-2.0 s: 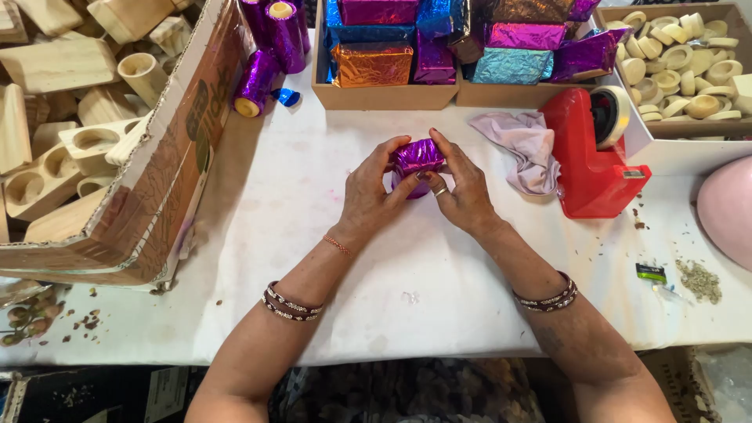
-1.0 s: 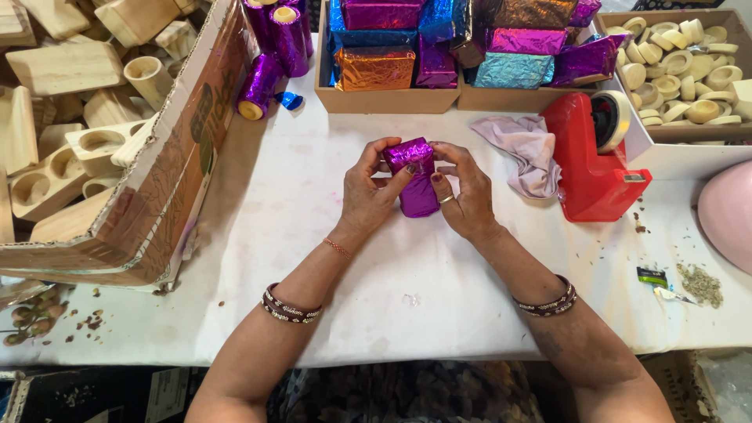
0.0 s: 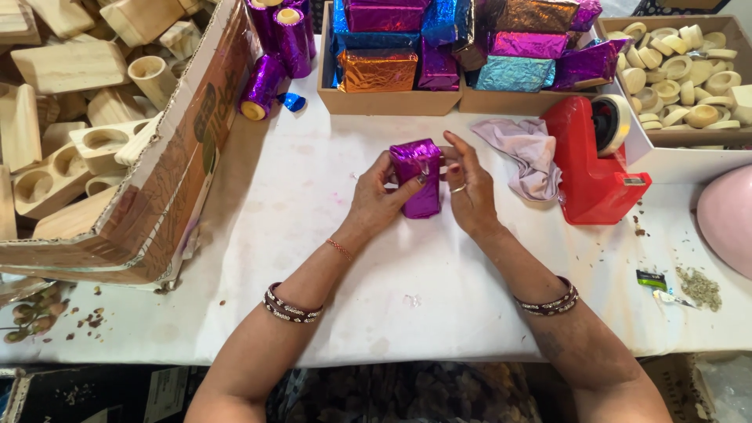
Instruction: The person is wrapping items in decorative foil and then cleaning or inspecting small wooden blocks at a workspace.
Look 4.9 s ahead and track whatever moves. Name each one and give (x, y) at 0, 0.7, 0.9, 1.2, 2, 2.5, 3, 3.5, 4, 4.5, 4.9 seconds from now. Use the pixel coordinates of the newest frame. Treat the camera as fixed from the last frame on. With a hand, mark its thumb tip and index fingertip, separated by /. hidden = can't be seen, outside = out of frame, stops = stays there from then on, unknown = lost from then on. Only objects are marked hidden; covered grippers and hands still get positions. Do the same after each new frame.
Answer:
wooden block wrapped in purple foil: (417, 177) (409, 179) (421, 171) (421, 168) (417, 171) (418, 166) (419, 164) (427, 162) (452, 147) (405, 181) (411, 186)
left hand: (422, 181)/(413, 161) (383, 148)/(404, 163) (380, 150)/(399, 176) (408, 179)/(401, 149) (397, 179)/(399, 153) (380, 157)/(384, 144) (388, 168)/(384, 168) (421, 197)/(396, 129) (380, 149)/(408, 163) (399, 169)/(388, 135) (415, 187)/(398, 133)
right hand: (451, 163)/(447, 133) (416, 194)/(417, 161) (431, 183)/(432, 148) (439, 182)/(435, 146) (442, 179)/(433, 149) (445, 175)/(437, 144) (446, 175)/(441, 143) (423, 179)/(440, 147) (452, 166)/(457, 157) (440, 173)/(437, 148) (434, 168)/(442, 142)

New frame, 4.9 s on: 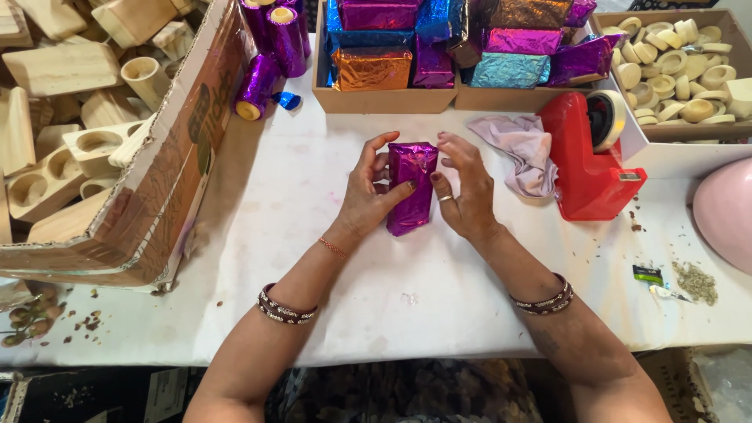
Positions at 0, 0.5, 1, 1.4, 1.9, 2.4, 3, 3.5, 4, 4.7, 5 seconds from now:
left hand: (413, 187)/(397, 134) (406, 180)/(389, 128) (408, 181)/(386, 125) (409, 186)/(405, 133) (413, 188)/(423, 154) (403, 179)/(408, 143) (403, 178)/(408, 143) (411, 183)/(416, 149) (413, 186)/(419, 151) (394, 171)/(392, 140) (395, 172)/(393, 139)
right hand: (433, 169)/(440, 143) (413, 188)/(415, 163) (432, 169)/(444, 143) (434, 175)/(436, 168) (436, 171)/(440, 163) (432, 178)/(432, 174) (439, 189)/(437, 183) (429, 175)/(446, 150) (433, 177)/(433, 169) (444, 169)/(438, 160) (435, 174)/(437, 159)

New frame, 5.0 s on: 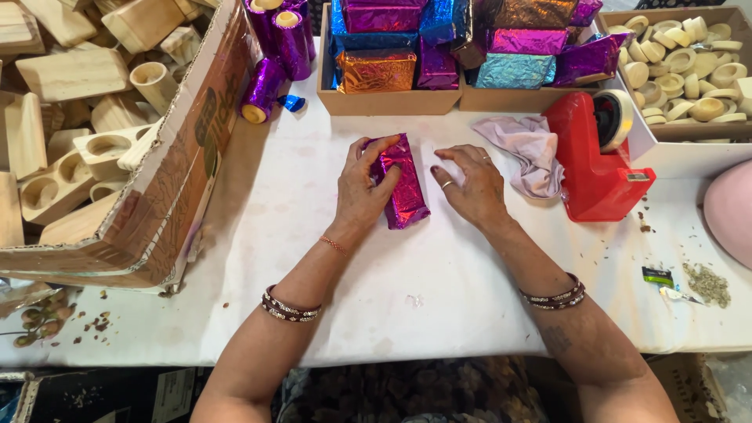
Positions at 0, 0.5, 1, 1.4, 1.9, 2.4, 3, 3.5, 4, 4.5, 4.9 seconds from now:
wooden block wrapped in purple foil: (401, 181) (400, 180) (406, 184) (407, 184) (419, 185) (408, 187) stops
left hand: (395, 170)/(394, 138) (395, 170)/(394, 138) (407, 179)/(412, 145) (410, 183)/(416, 152) (419, 194)/(429, 162) (411, 175)/(402, 148) (408, 178)/(400, 154) stops
right hand: (437, 172)/(438, 158) (442, 179)/(444, 165) (433, 169)/(442, 138) (432, 174)/(431, 151) (442, 163)/(436, 145) (424, 177)/(428, 147) (445, 162)/(448, 143) (533, 148)/(537, 147) (618, 154)/(616, 167) (627, 156)/(621, 161) (633, 160)/(631, 153)

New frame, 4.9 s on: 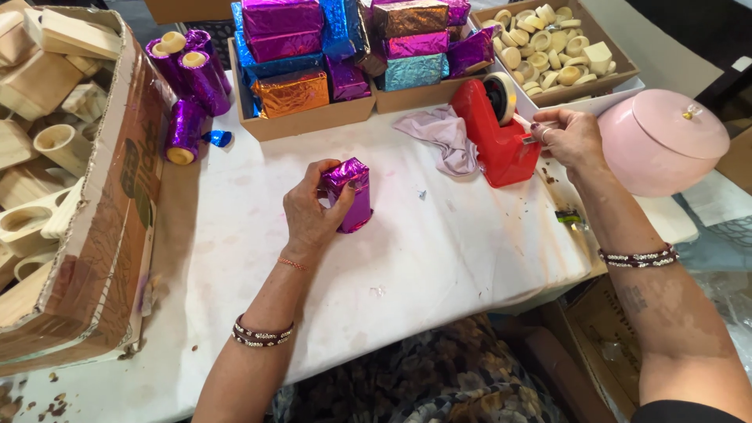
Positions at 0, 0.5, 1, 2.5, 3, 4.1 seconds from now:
piece of clear tape: hidden (531, 144) (535, 152) (367, 166) (358, 174) (353, 176)
right hand: (533, 128)/(530, 123) (535, 142)/(539, 140) (532, 150)/(540, 147) (374, 160)/(379, 153) (365, 173)/(369, 164) (361, 171)/(367, 166)

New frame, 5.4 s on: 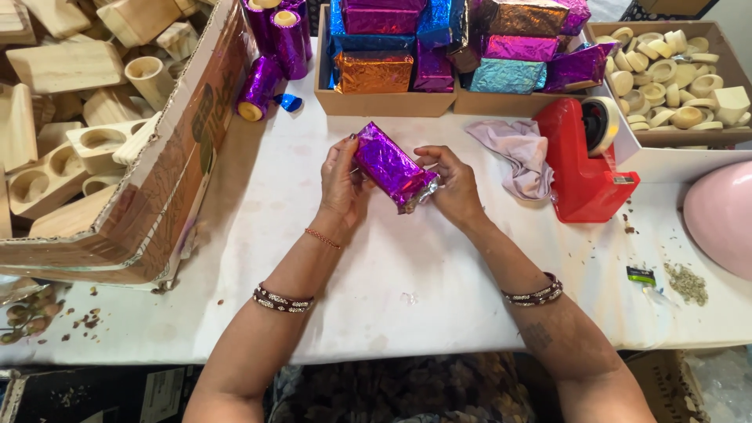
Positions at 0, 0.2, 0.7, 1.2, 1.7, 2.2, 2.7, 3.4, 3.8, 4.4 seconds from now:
wooden block wrapped in purple foil: (391, 167) (400, 175) (413, 163) (410, 167) (413, 160) (411, 161) (406, 166) (407, 167) (414, 159) (415, 168)
left hand: (353, 137)/(358, 140) (364, 142)/(369, 144) (376, 152)/(376, 138) (393, 172)/(397, 157) (415, 184)/(398, 162) (407, 178)/(401, 168) (402, 176)/(400, 172) (384, 167)/(376, 168) (372, 158)/(369, 151) (406, 177)/(389, 149)
right hand: (415, 184)/(415, 155) (397, 203)/(413, 145) (417, 177)/(421, 145) (431, 177)/(423, 148) (436, 174)/(433, 141) (429, 180)/(427, 145) (432, 181)/(424, 147) (437, 181)/(424, 145) (430, 176)/(430, 144) (406, 187)/(417, 147)

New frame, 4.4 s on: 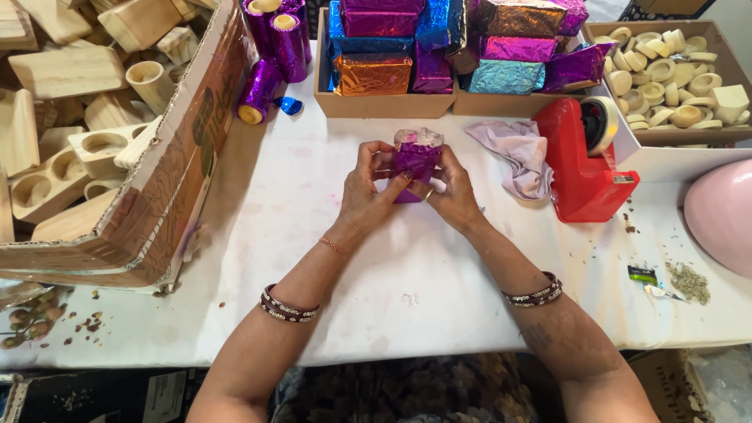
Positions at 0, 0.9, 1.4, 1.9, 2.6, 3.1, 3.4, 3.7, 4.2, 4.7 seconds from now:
left hand: (407, 176)/(389, 149) (411, 179)/(403, 164) (409, 178)/(403, 173) (407, 175)/(408, 151) (404, 173)/(408, 165) (405, 173)/(405, 164) (414, 181)/(405, 162) (409, 180)/(402, 155) (412, 180)/(394, 164) (413, 181)/(400, 166)
right hand: (406, 186)/(418, 146) (422, 180)/(429, 162) (424, 174)/(432, 169) (426, 174)/(424, 161) (418, 175)/(419, 161) (417, 180)/(418, 159) (421, 177)/(421, 162) (448, 166)/(442, 144) (447, 172)/(438, 166) (433, 170)/(441, 157)

